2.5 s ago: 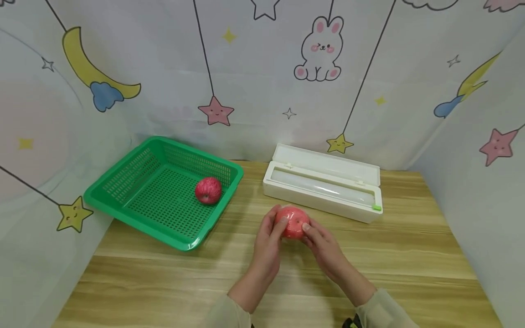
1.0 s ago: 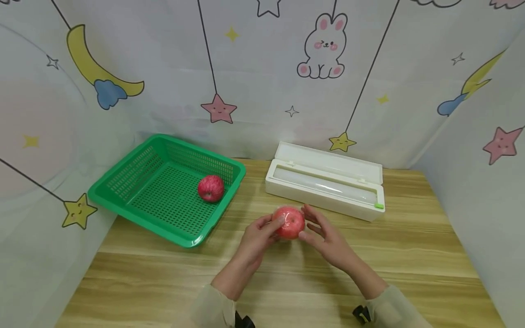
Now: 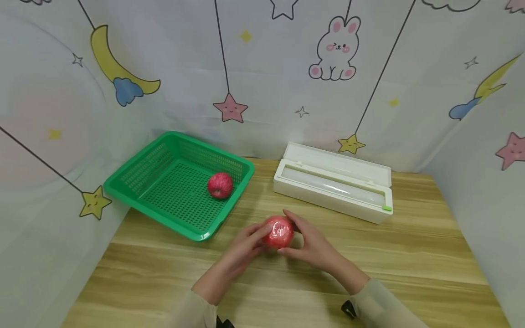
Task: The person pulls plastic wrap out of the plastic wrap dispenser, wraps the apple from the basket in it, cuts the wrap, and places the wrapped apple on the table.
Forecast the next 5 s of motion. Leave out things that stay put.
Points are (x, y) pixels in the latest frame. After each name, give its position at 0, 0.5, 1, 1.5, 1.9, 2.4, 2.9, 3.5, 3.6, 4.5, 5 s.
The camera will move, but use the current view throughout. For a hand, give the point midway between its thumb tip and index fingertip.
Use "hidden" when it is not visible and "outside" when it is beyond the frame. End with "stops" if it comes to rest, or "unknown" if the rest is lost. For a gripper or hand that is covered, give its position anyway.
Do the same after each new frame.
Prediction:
light red apple wrapped in plastic: (278, 232) (258, 237) (242, 245) (235, 250) (233, 252) (233, 253) (237, 255) stops
left hand: (267, 224) (245, 229) (229, 235) (223, 242) (221, 244) (220, 242) (219, 254) (244, 245) (249, 238) (281, 184) (288, 176)
right hand: (276, 229) (255, 236) (241, 242) (234, 247) (233, 249) (233, 250) (243, 245) (274, 232) (281, 229) (337, 209) (357, 203)

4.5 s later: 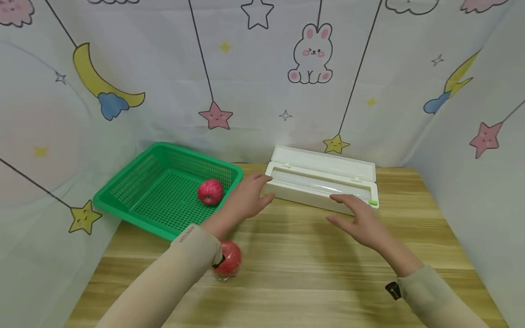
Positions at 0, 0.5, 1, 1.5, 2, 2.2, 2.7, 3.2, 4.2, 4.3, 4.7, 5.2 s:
left hand: (268, 186) (276, 178) (277, 178) (280, 177) (277, 181) (276, 182) (277, 181) (273, 179) (278, 173) (278, 175) (277, 176) (278, 171)
right hand: (323, 207) (343, 199) (349, 196) (348, 196) (347, 200) (346, 201) (346, 202) (347, 201) (348, 193) (348, 192) (349, 189) (351, 186)

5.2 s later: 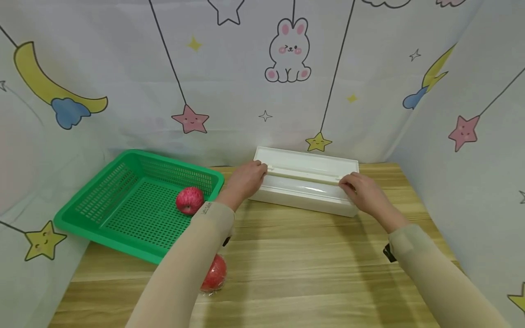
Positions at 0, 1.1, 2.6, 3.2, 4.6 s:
clear sheet of plastic wrap: (303, 184) (306, 176) (310, 162) (312, 153) (310, 180)
left hand: (260, 174) (260, 162) (254, 136) (250, 120) (229, 151)
right hand: (335, 186) (341, 171) (358, 144) (370, 126) (388, 181)

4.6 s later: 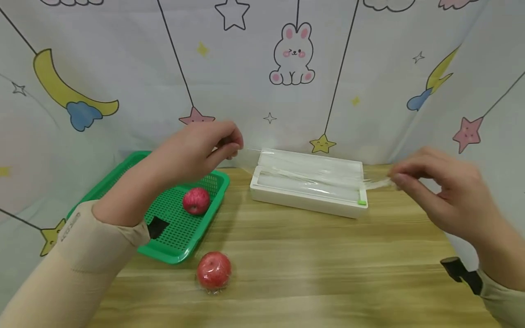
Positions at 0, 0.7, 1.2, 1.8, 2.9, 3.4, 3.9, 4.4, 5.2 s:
clear sheet of plastic wrap: (312, 179) (298, 229) (302, 249) (301, 255) (301, 259) (299, 256) (297, 261) stops
left hand: (234, 152) (225, 240) (234, 276) (241, 289) (239, 300) (233, 301) (235, 297) (238, 271) (212, 228)
right hand: (388, 181) (342, 285) (342, 311) (336, 316) (338, 307) (334, 298) (329, 286) (323, 263) (308, 238)

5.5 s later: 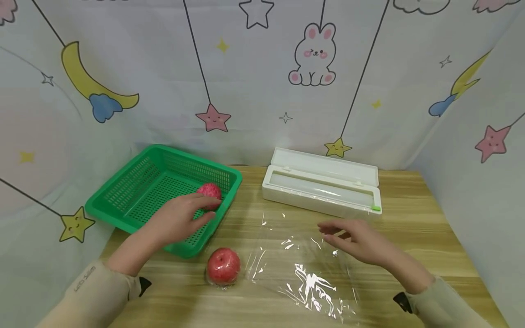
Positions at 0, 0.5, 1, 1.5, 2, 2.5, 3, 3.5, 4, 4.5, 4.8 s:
dark red streaked apple: (209, 194) (209, 194) (209, 196) (209, 197) (208, 196) (206, 193) (206, 189) (202, 184) (223, 189) (256, 200) (270, 208)
left hand: (213, 210) (203, 193) (202, 195) (203, 196) (202, 195) (201, 192) (200, 190) (198, 185) (218, 190) (249, 200) (265, 209)
right hand: (315, 231) (308, 220) (306, 222) (306, 226) (305, 228) (305, 230) (302, 230) (297, 228) (291, 221) (288, 211) (287, 210)

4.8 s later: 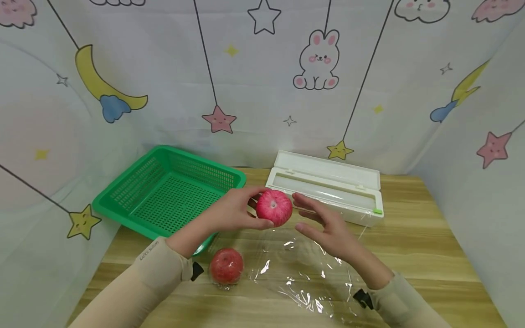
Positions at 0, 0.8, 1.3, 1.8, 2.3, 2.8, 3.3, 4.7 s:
dark red streaked apple: (274, 208) (289, 217) (296, 226) (310, 240) (318, 252) stops
left hand: (269, 208) (283, 215) (290, 224) (303, 237) (311, 248) (313, 250) (311, 247) (277, 278)
right hand: (291, 210) (292, 215) (299, 225) (312, 239) (320, 249) (321, 252) (318, 250) (330, 280)

